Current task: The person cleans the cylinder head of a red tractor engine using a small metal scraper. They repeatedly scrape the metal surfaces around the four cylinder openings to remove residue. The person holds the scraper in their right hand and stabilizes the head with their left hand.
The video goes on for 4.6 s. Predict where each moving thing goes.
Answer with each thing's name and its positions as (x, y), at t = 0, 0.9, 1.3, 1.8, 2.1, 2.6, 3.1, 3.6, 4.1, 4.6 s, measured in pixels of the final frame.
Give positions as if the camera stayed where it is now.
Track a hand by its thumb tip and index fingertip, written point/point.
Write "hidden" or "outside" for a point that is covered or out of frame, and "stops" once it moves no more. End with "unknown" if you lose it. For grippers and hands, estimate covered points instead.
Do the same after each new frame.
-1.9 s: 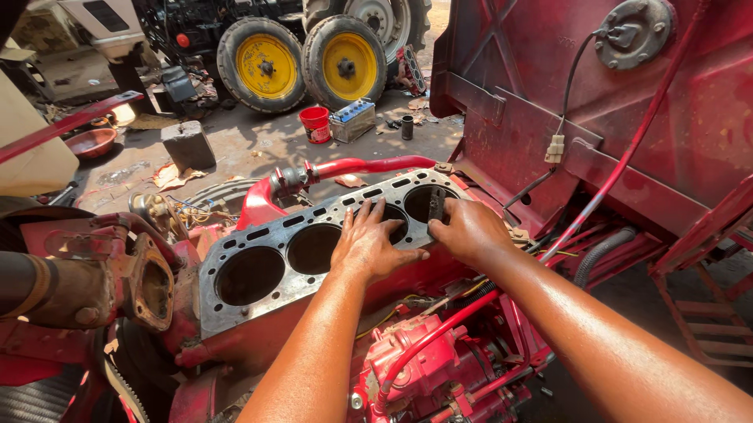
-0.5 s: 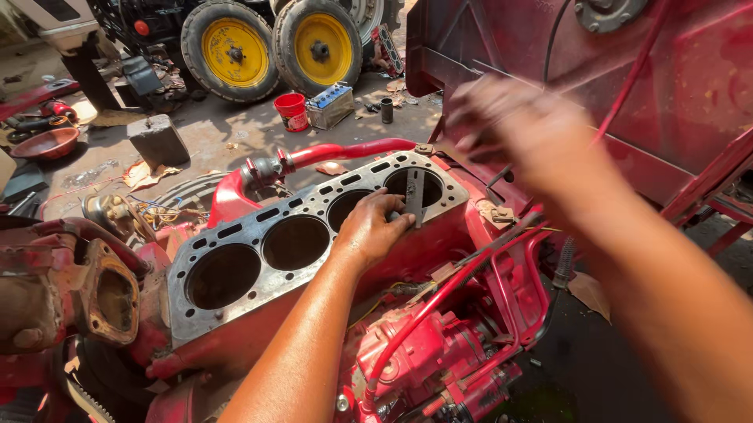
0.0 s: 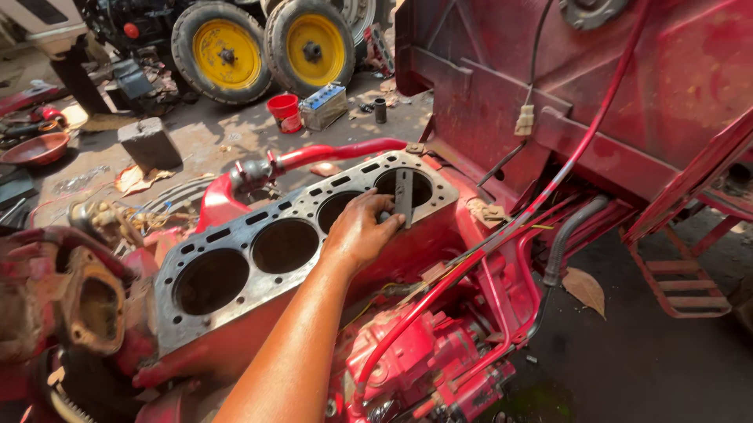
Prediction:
small flat metal scraper: (404, 197) (410, 196) (414, 194) (435, 187) (446, 186) (440, 188) (428, 187) (413, 192) (403, 196) (407, 191)
left hand: (402, 218)/(390, 209) (402, 218)/(394, 207) (403, 222)/(400, 212) (411, 237)/(396, 194) (411, 238)/(395, 195) (413, 236)/(397, 194) (412, 241)/(392, 193) (407, 251)/(371, 185) stops
right hand: (623, 6)/(575, 20) (416, 167)/(418, 171) (418, 211)/(423, 203) (436, 200)/(449, 192) (442, 201)/(448, 208) (438, 203)/(446, 197) (426, 206)/(423, 204) (410, 209)/(415, 206) (400, 213)/(407, 211) (407, 210)/(411, 202)

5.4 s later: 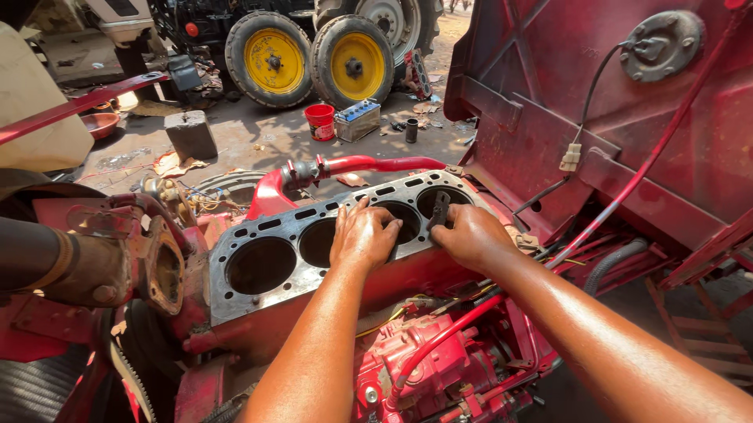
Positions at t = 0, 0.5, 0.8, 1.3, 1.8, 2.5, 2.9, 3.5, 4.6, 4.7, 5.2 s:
small flat metal scraper: (439, 211) (444, 209) (423, 221) (417, 216) (419, 217) (464, 209) (454, 207) (449, 210) (455, 214) (491, 207) (486, 204)
left hand: (400, 223)/(393, 225) (401, 224)/(397, 221) (398, 222)/(393, 219) (396, 214)/(391, 214) (397, 211)/(392, 216) (434, 243)/(411, 230) (415, 228)/(412, 225) (416, 227)/(413, 225) (418, 223)/(412, 223) (421, 226)/(414, 224) (442, 245)/(426, 215)
right hand: (436, 231)/(438, 228) (442, 227)/(445, 222) (421, 241)/(424, 238) (415, 234)/(427, 233) (416, 236)/(422, 234) (464, 225)/(466, 221) (448, 226)/(452, 222) (442, 226)/(447, 222) (455, 232)/(467, 230) (484, 225)/(490, 217) (484, 218)/(488, 211)

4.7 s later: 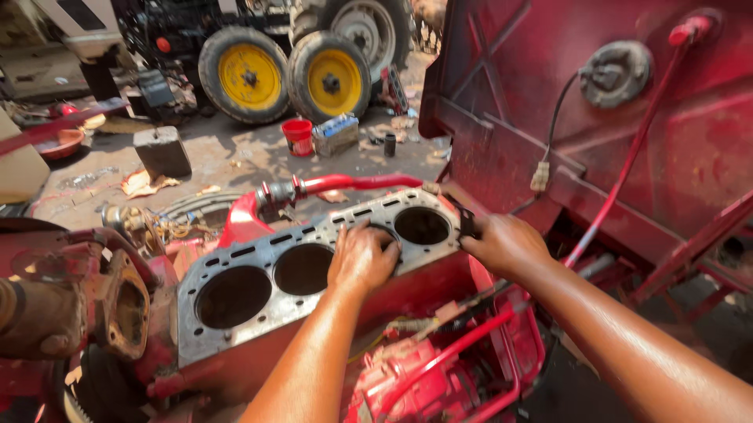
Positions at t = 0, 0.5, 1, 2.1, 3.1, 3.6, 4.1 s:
small flat metal scraper: (467, 224) (462, 222) (460, 219) (475, 220) (467, 227) (469, 225) (449, 219)
left hand: (399, 245)/(392, 243) (421, 265)/(404, 234) (421, 265)/(403, 233) (421, 266)/(403, 234) (421, 264)/(402, 232) (420, 265)/(401, 233) (430, 248)/(413, 224)
right hand: (461, 243)/(467, 234) (461, 235)/(465, 228) (456, 233)/(461, 225) (470, 236)/(477, 232) (459, 241)/(463, 249) (462, 238)/(470, 243) (446, 237)/(445, 227)

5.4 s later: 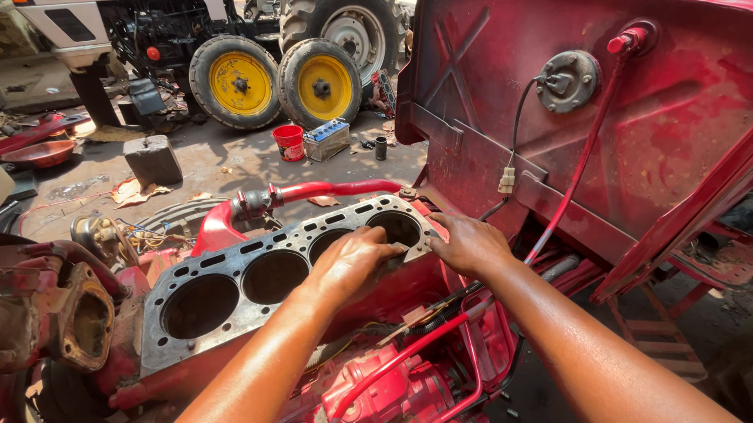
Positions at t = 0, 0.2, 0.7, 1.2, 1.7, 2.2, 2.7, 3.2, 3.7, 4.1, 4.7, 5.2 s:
small flat metal scraper: hidden hidden hidden hidden hidden hidden hidden (420, 220) (428, 210) (431, 218) (443, 223) (445, 225)
left hand: (384, 268)/(404, 252) (377, 272)/(398, 250) (383, 270)/(400, 251) (386, 271)/(404, 254) (392, 263)/(408, 251) (391, 264)/(411, 251) (394, 261)/(403, 253) (407, 200)/(406, 215) (426, 279)/(413, 246) (419, 267)/(409, 246) stops
right hand: (429, 243)/(434, 215) (426, 244)/(432, 215) (426, 251)/(430, 228) (425, 251)/(430, 228) (425, 252)/(426, 230) (422, 255)/(429, 228) (425, 256)/(430, 227) (424, 231)/(422, 198) (430, 227)/(428, 219) (426, 234)/(428, 225) (435, 237)/(444, 230) (439, 239)/(448, 237)

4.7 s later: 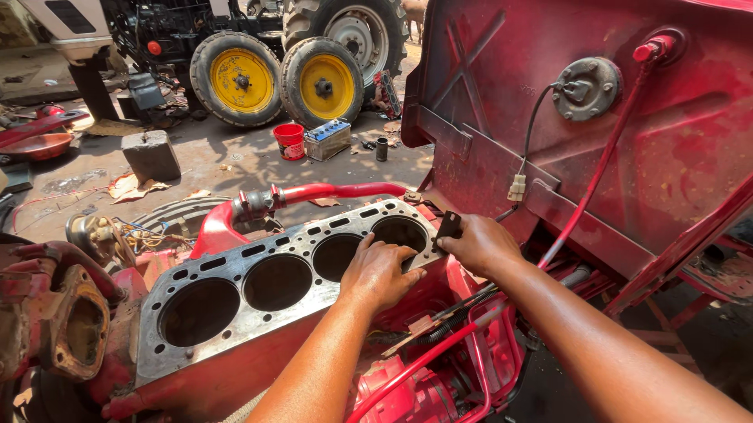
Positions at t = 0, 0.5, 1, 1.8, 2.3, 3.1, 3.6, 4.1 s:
small flat metal scraper: (448, 229) (450, 230) (445, 236) (434, 241) (443, 240) (435, 239) (416, 247) (416, 241)
left hand: (423, 273)/(414, 250) (423, 276)/(415, 254) (424, 274)/(415, 254) (425, 274)/(411, 251) (427, 274)/(412, 251) (420, 285)/(406, 251) (380, 246)/(367, 225) (346, 257)/(334, 238)
right hand: (440, 243)/(449, 236) (444, 245)/(453, 243) (438, 255)/(452, 257) (433, 253)/(438, 236) (436, 255)/(452, 250) (431, 251)/(438, 231) (406, 266)/(426, 262) (404, 257)/(415, 252)

